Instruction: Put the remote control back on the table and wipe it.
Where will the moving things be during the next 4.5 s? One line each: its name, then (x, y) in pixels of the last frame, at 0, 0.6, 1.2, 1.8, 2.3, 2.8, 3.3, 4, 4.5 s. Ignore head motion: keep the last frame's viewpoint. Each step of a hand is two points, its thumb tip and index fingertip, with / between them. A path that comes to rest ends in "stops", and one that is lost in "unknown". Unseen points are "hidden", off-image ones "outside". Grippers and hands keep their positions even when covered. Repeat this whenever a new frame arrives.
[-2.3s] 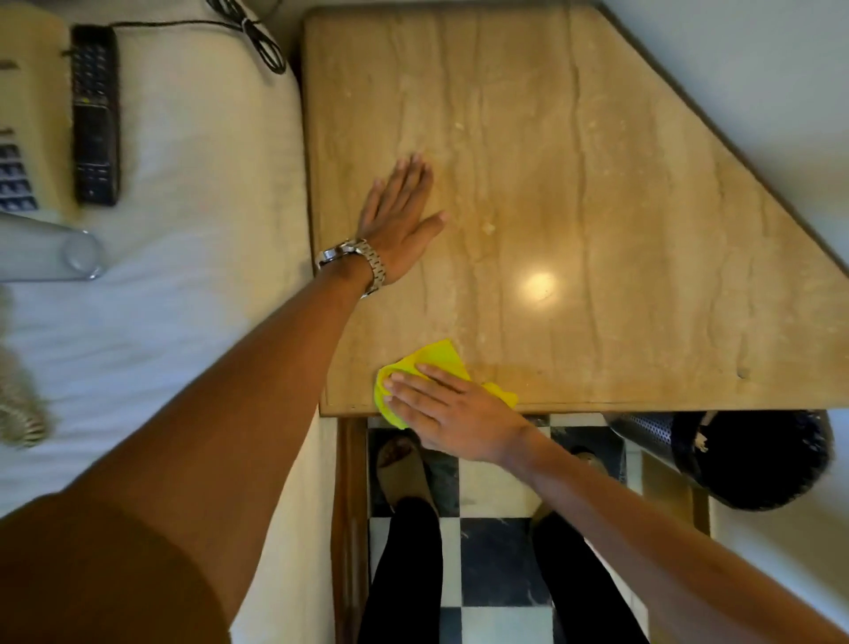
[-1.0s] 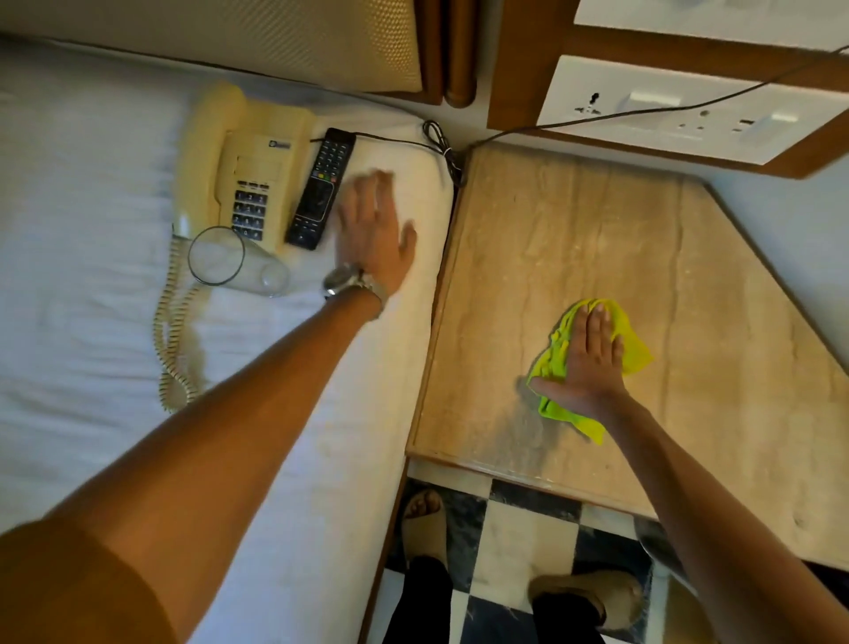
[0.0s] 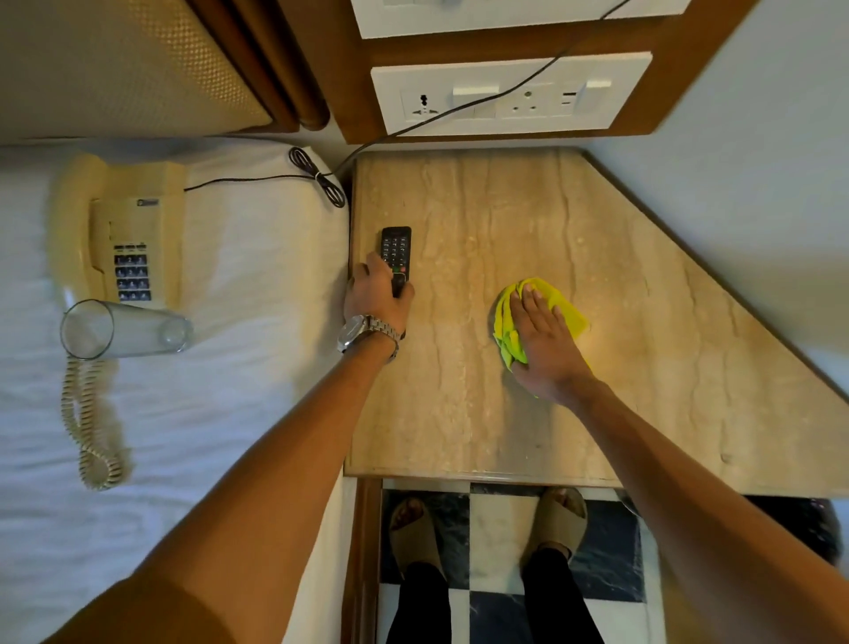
yellow rag: (533, 320) (535, 319) (432, 200) (415, 256) (427, 253) (424, 217) (429, 215) (423, 251) (476, 217)
black remote control: (393, 276) (397, 248) (397, 248) (397, 249) (399, 250) (394, 249) (405, 203) (385, 246) (386, 229)
left hand: (407, 281)/(379, 269) (395, 292)/(350, 277) (406, 354)/(388, 312) (406, 353)/(387, 311) (406, 353)/(386, 311) (405, 354)/(386, 309) (405, 355)/(385, 310) (407, 354)/(381, 308) (409, 355)/(379, 306)
right hand: (511, 359)/(519, 296) (514, 357)/(519, 295) (422, 235)/(399, 179) (422, 286)/(394, 238) (436, 284)/(389, 249) (437, 250)/(390, 225) (445, 245)/(401, 212) (437, 273)/(387, 245) (489, 244)/(451, 199)

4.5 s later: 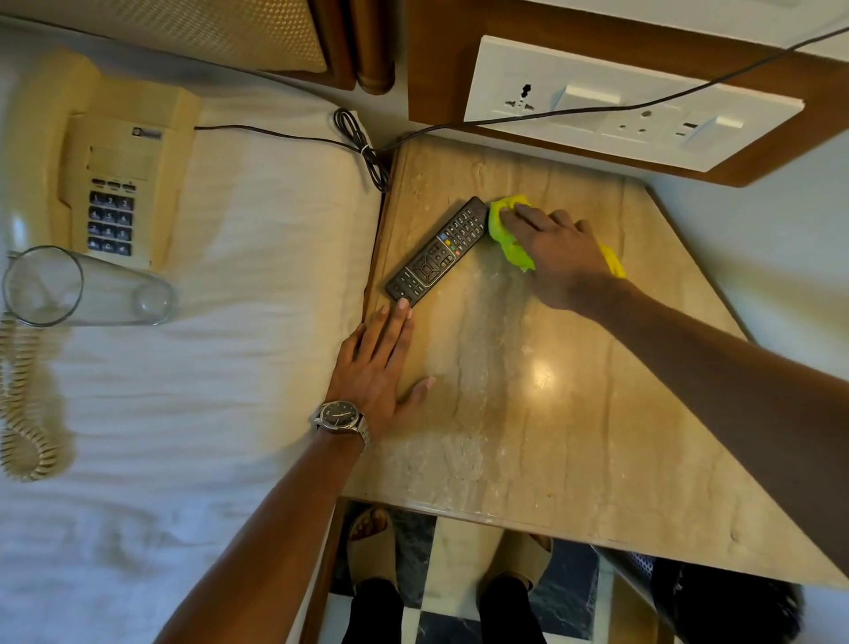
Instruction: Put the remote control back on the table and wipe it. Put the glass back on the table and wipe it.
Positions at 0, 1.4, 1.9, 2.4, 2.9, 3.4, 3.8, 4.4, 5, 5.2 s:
yellow rag: (531, 235) (552, 325) (548, 327) (554, 330) (581, 356) (539, 359) (502, 345) (501, 332) (504, 303) (505, 313)
clear drinking glass: (86, 291) (86, 291) (187, 295) (292, 300) (447, 308) (469, 309) stops
left hand: (426, 373)/(403, 312) (396, 271)/(346, 270) unknown
right hand: (539, 267)/(507, 209) (536, 361)/(527, 301) (520, 370)/(524, 303) (531, 359)/(526, 302) (567, 390)/(562, 335) (531, 386)/(539, 322) (500, 371)/(497, 307) (498, 344)/(488, 291) (500, 311)/(462, 275) (499, 327)/(484, 280)

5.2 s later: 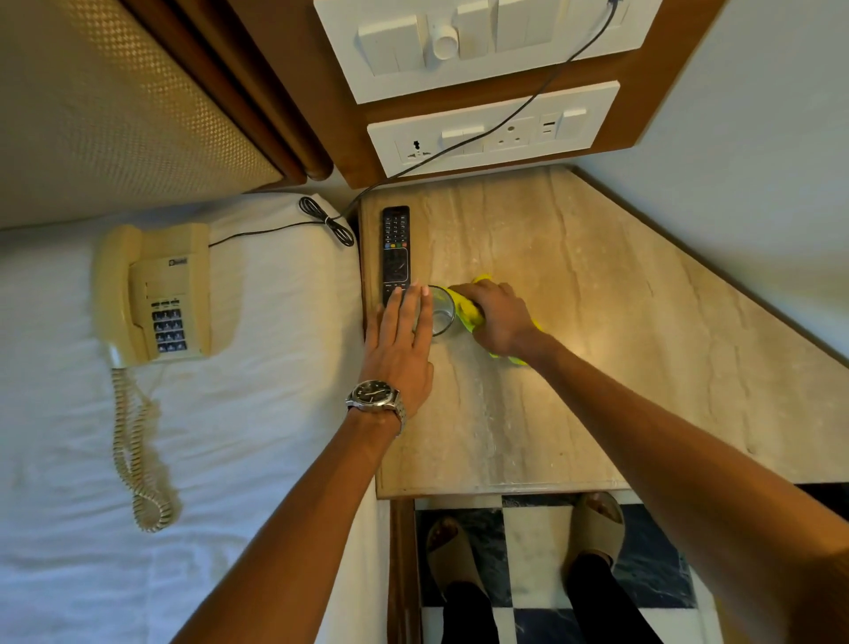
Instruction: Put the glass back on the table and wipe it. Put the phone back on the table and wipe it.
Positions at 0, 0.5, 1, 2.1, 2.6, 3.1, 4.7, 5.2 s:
yellow rag: (474, 309) (481, 315) (480, 313) (475, 343) (491, 361) (488, 359) (490, 356) (534, 385)
clear drinking glass: (432, 312) (446, 310) (447, 306) (436, 336) (398, 340) (387, 337) stops
beige corded telephone: (153, 293) (153, 293) (153, 293) (153, 293) (153, 293) (153, 293) (173, 302) (357, 321)
left hand: (419, 361)/(419, 294) (400, 337)/(418, 315) (428, 328)/(431, 324) (426, 330)/(426, 322) (375, 338)/(388, 327) (348, 305)/(351, 304) (164, 314)/(170, 312) unknown
right hand: (471, 322)/(448, 288) (488, 338)/(473, 284) (480, 342)/(473, 288) (480, 372)/(473, 317) (496, 385)/(479, 332) (492, 385)/(477, 330) (490, 386)/(476, 331) (540, 410)/(520, 354)

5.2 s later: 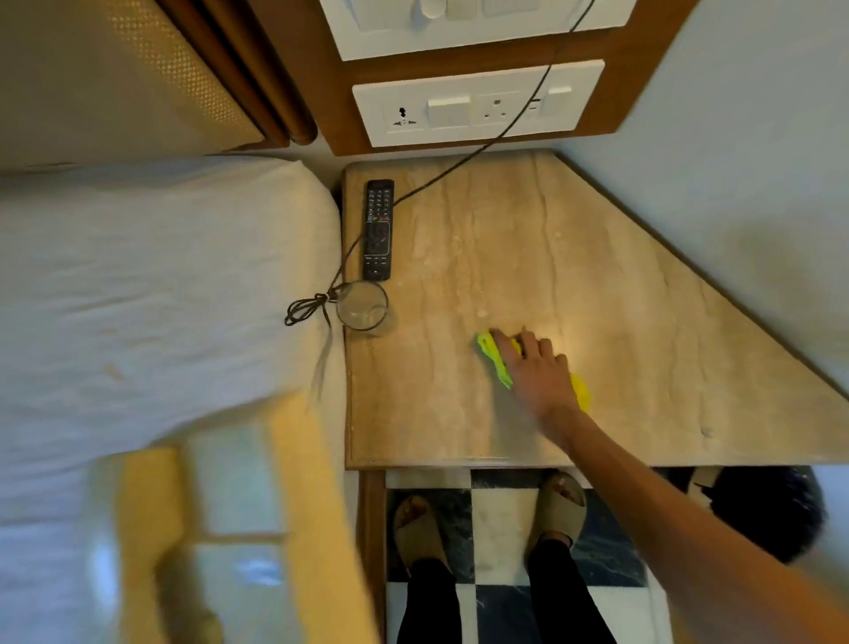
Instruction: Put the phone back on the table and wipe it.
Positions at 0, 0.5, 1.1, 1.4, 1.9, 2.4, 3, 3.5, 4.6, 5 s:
yellow rag: (517, 365) (636, 423) (618, 407) (605, 348) (508, 175) (527, 331) (462, 178) (471, 260) (442, 193) (444, 216)
beige corded telephone: (344, 291) (551, 318) (475, 230) stops
right hand: (522, 389)/(505, 334) (611, 428)/(611, 376) (621, 429)/(602, 368) (590, 353)/(603, 293) (517, 210)/(485, 164) (531, 369)/(498, 337) (472, 198)/(438, 165) (497, 311)/(453, 279) (431, 253)/(415, 232) (456, 248)/(430, 242)

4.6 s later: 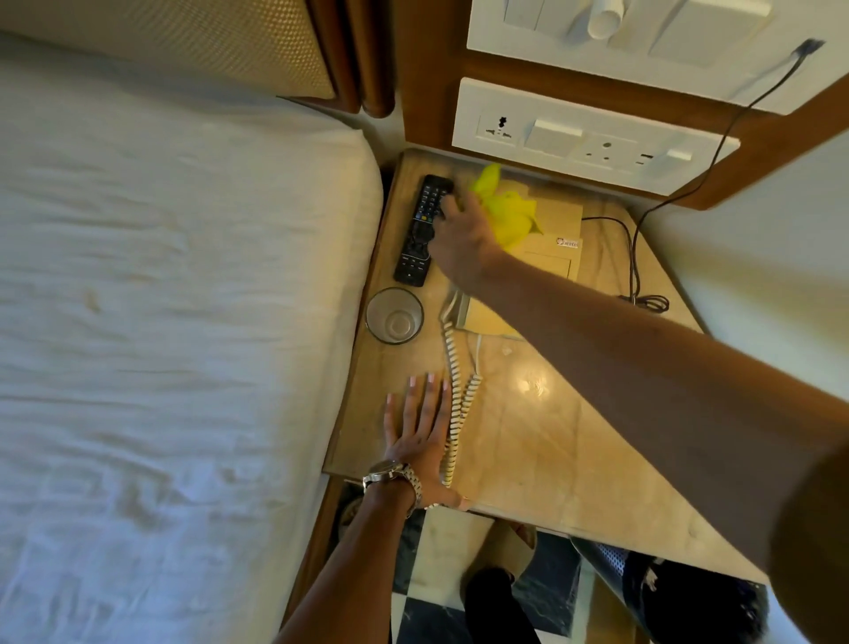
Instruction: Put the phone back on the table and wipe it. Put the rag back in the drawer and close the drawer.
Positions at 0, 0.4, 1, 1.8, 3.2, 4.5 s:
yellow rag: (501, 211) (498, 239) (530, 310) (570, 427) (574, 429) (573, 434)
left hand: (469, 515)/(438, 389) (477, 504)/(440, 384) (479, 516)/(435, 389) (453, 413)/(434, 405) (436, 516)/(443, 515) (472, 604)/(453, 580)
right hand: (469, 270)/(458, 241) (500, 276)/(473, 260) (564, 353)/(528, 316) (558, 472)/(549, 422) (517, 466)/(549, 412) (518, 485)/(555, 421)

